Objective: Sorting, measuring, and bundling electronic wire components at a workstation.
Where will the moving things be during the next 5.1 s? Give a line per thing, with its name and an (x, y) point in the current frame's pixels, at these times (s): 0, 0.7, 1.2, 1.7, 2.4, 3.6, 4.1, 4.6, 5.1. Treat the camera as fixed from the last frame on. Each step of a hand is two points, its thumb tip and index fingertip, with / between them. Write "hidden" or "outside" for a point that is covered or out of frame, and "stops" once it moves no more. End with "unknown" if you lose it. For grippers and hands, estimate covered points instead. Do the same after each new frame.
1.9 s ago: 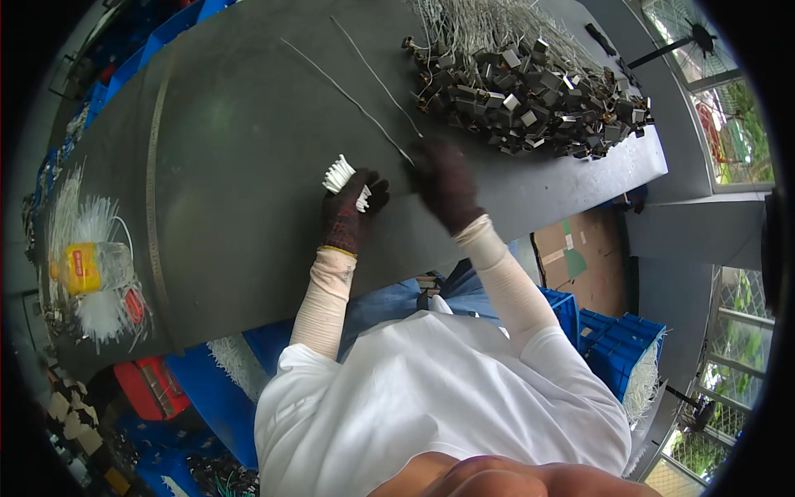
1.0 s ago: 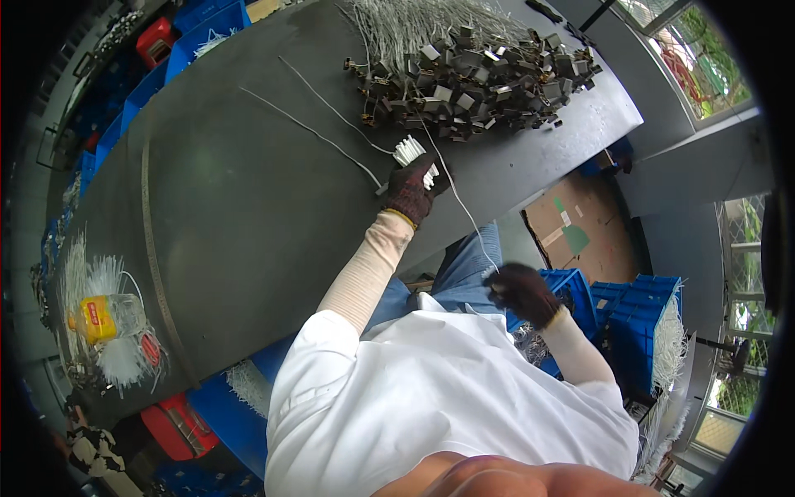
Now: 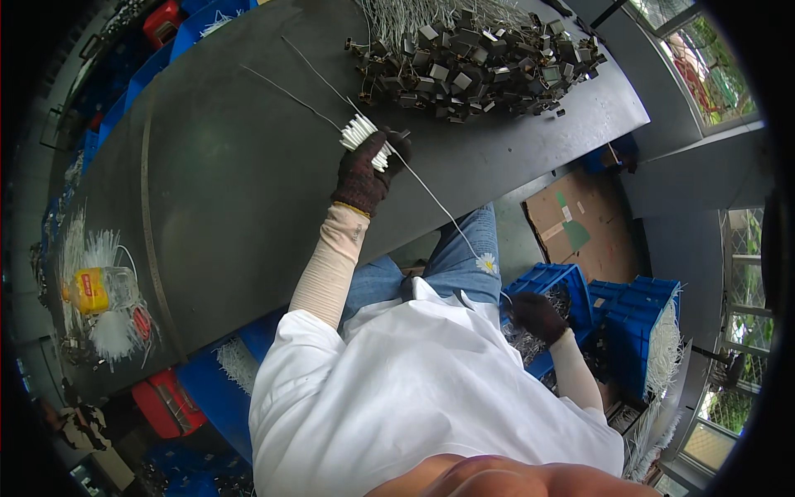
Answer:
bundle of short white sleeves: (364, 139) (373, 162) (329, 165) (399, 142) (365, 123) (380, 145) (370, 159) (357, 158) (419, 139)
white wire with metal end piece: (435, 200) (326, 90) (328, 94) (328, 94) (328, 94) (328, 94) hidden hidden hidden
white wire with metal end piece: hidden hidden hidden (456, 112) (465, 210) (432, 178) (330, 99) (340, 95) hidden
left hand: (377, 135)/(383, 130) (391, 167)/(398, 160) (351, 160)/(358, 170) (417, 141)/(420, 138) (378, 114)/(378, 110) (400, 142)/(402, 136) (388, 171)/(388, 154) (375, 161)/(382, 160) (433, 140)/(439, 137)
right hand: (512, 305)/(505, 304) (413, 175)/(416, 155) (422, 137)/(438, 112) (468, 189)/(478, 179) (519, 326)/(516, 328) (479, 262)/(475, 264) (397, 180)/(407, 153) (412, 114)/(415, 92) (525, 316)/(521, 315)

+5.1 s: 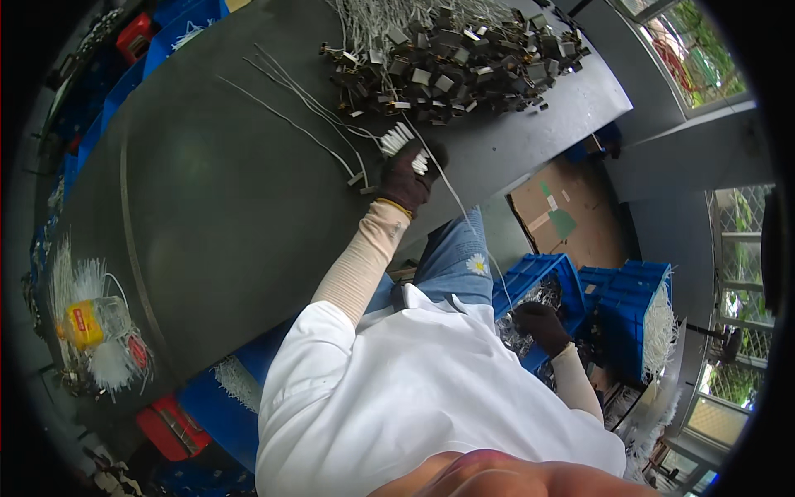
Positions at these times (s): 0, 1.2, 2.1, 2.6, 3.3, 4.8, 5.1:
bundle of short white sleeves: (402, 145) (354, 149) (331, 176) (422, 146) (332, 137) (370, 163) (409, 147)
white wire with metal end piece: (458, 203) (430, 209) hidden hidden hidden hidden hidden
white wire with metal end piece: hidden hidden hidden (474, 179) (440, 212) hidden hidden
white wire with metal end piece: hidden hidden hidden hidden hidden (417, 116) (447, 171)
left hand: (417, 145)/(423, 142) (370, 146)/(375, 141) (352, 183)/(356, 178) (441, 151)/(439, 142) (344, 124)/(349, 120) (396, 171)/(398, 163) (420, 140)/(433, 138)
right hand: (519, 315)/(516, 313) (510, 302)/(506, 298) (396, 111)/(392, 108) (512, 290)/(511, 292) (532, 326)/(528, 318) (428, 170)/(432, 158) (502, 270)/(504, 261)

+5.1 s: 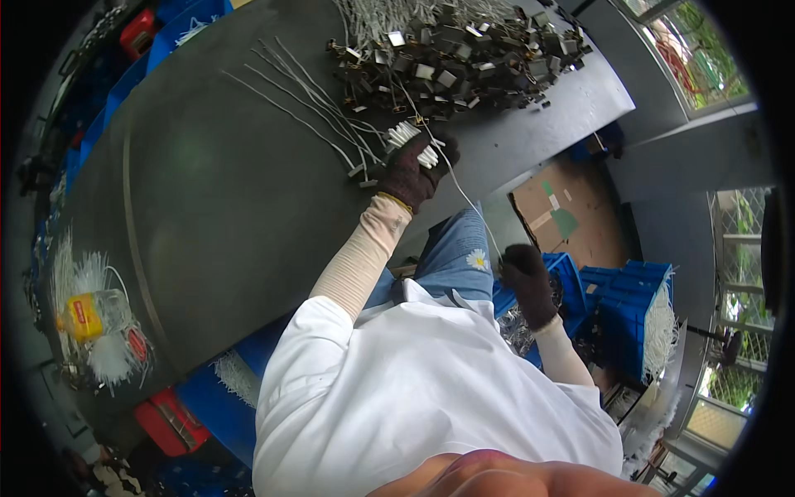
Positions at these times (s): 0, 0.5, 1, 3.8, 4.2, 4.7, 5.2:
bundle of short white sleeves: (410, 142) (370, 136) (352, 135) (397, 138) (351, 115) (369, 143) (373, 181)
white wire with metal end piece: (447, 166) (465, 215) (462, 216) hidden hidden hidden hidden
white wire with metal end piece: hidden hidden hidden (447, 173) (448, 213) (419, 177) (347, 85)
left hand: (421, 135)/(434, 133) (386, 126)/(391, 122) (366, 125)/(375, 123) (427, 157)/(424, 136) (364, 106)/(369, 101) (387, 139)/(394, 133) (395, 185)/(402, 174)
right hand: (502, 266)/(504, 256) (528, 326)/(525, 323) (533, 321)/(530, 317) (497, 279)/(489, 275) (521, 320)/(513, 315) (501, 291)/(498, 271) (394, 206)/(407, 161)

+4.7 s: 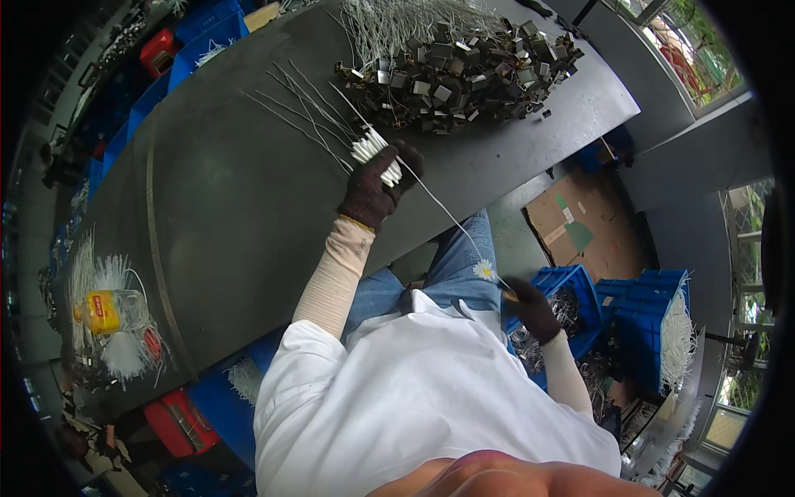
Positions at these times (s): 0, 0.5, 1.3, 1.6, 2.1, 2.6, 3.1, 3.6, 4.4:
bundle of short white sleeves: (374, 155) (377, 190) (374, 161) (403, 147) (350, 137) (341, 137) (338, 135) (379, 191) (343, 181)
white wire with metal end piece: (425, 189) (353, 103) (302, 192) stops
white wire with metal end piece: hidden hidden (414, 127) (459, 192) (452, 218) (448, 218) (450, 218) (355, 143) hidden
left hand: (389, 151)/(397, 145) (397, 192)/(403, 183) (404, 167)/(401, 163) (426, 163)/(433, 143) (362, 125)/(367, 123) (353, 125)/(359, 122) (350, 125)/(356, 120) (395, 190)/(403, 181) (364, 177)/(368, 180)
right hand: (508, 298)/(504, 279) (398, 214)/(409, 172) (438, 197)/(435, 199) (519, 317)/(514, 309) (527, 331)/(523, 321) (525, 323)/(519, 314) (530, 322)/(524, 312) (431, 236)/(431, 201) (412, 134)/(414, 120)

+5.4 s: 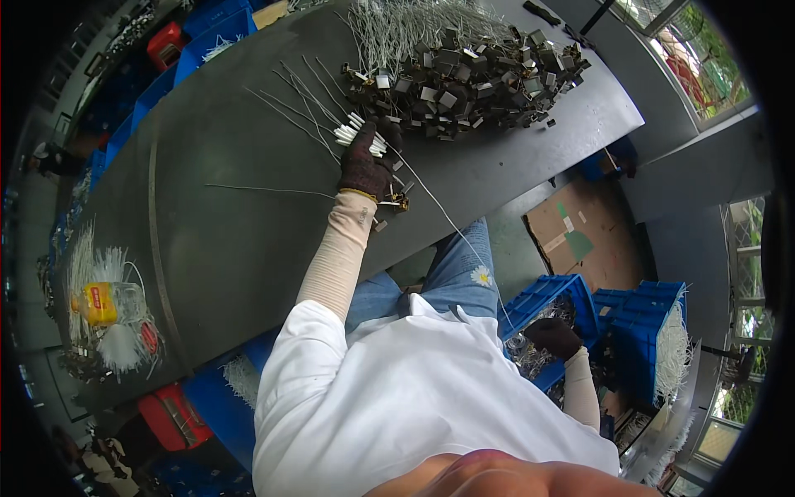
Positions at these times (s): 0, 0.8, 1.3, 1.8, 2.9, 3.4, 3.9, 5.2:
bundle of short white sleeves: (358, 134) (379, 216) (314, 202) (330, 190) (369, 164) (372, 139) (355, 138) (348, 182)
white wire with metal end piece: (452, 224) (353, 127) hidden hidden hidden hidden hidden hidden
white wire with metal end piece: hidden hidden hidden hidden (416, 139) (463, 224) (453, 218) (321, 138)
left hand: (370, 124)/(374, 121) (406, 227)/(411, 211) (335, 190)/(342, 195) (348, 183)/(352, 179) (391, 164)/(392, 160) (385, 130)/(391, 126) (367, 128)/(371, 124) (375, 179)/(383, 175)
right hand: (531, 335)/(527, 334) (416, 226)/(405, 218) (413, 155)/(410, 156) (399, 127)/(393, 132) (438, 202)/(434, 207) (521, 334)/(516, 333) (525, 325)/(520, 322) (395, 208)/(404, 175)

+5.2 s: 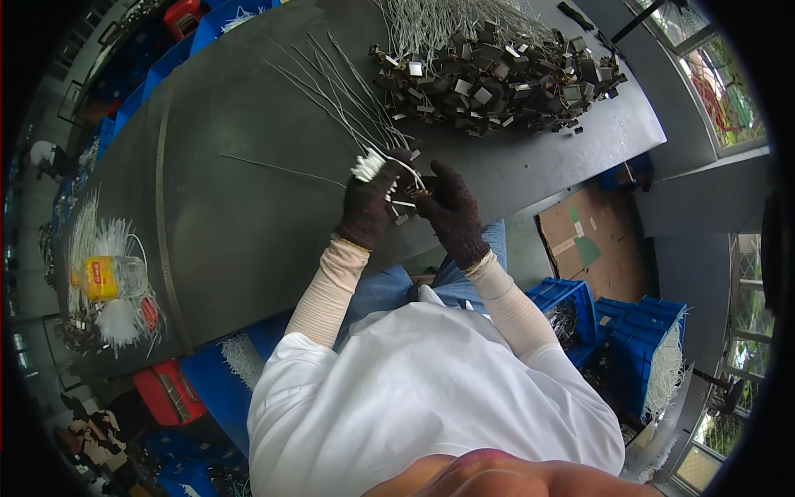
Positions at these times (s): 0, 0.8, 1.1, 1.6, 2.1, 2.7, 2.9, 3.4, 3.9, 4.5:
bundle of short white sleeves: (371, 169) (338, 165) (386, 163) (406, 166) (425, 170) (433, 159) (425, 134) (385, 109) (388, 120) (386, 187)
white wire with metal end piece: hidden hidden (433, 111) (424, 125) (427, 128) (448, 160) (473, 203) (477, 219) (483, 217) (379, 94)
white wire with brass and metal end piece: hidden hidden hidden (428, 138) (435, 139) (453, 145) stops
left hand: (401, 169)/(409, 165) (358, 163)/(363, 165) (417, 189)/(416, 166) (431, 195)/(436, 172) (446, 175)/(443, 177) (450, 189)/(468, 180) (441, 163)/(448, 134) (407, 105)/(405, 101) (406, 115)/(414, 114) (407, 196)/(414, 190)
right hand: (418, 199)/(430, 166) (423, 125)/(425, 103) (436, 171)/(445, 154) (453, 177)/(449, 161) (455, 180)/(458, 152) (461, 238)/(465, 232) (507, 309)/(504, 302) (521, 340)/(517, 331) (521, 330)/(519, 318) (403, 218)/(413, 178)

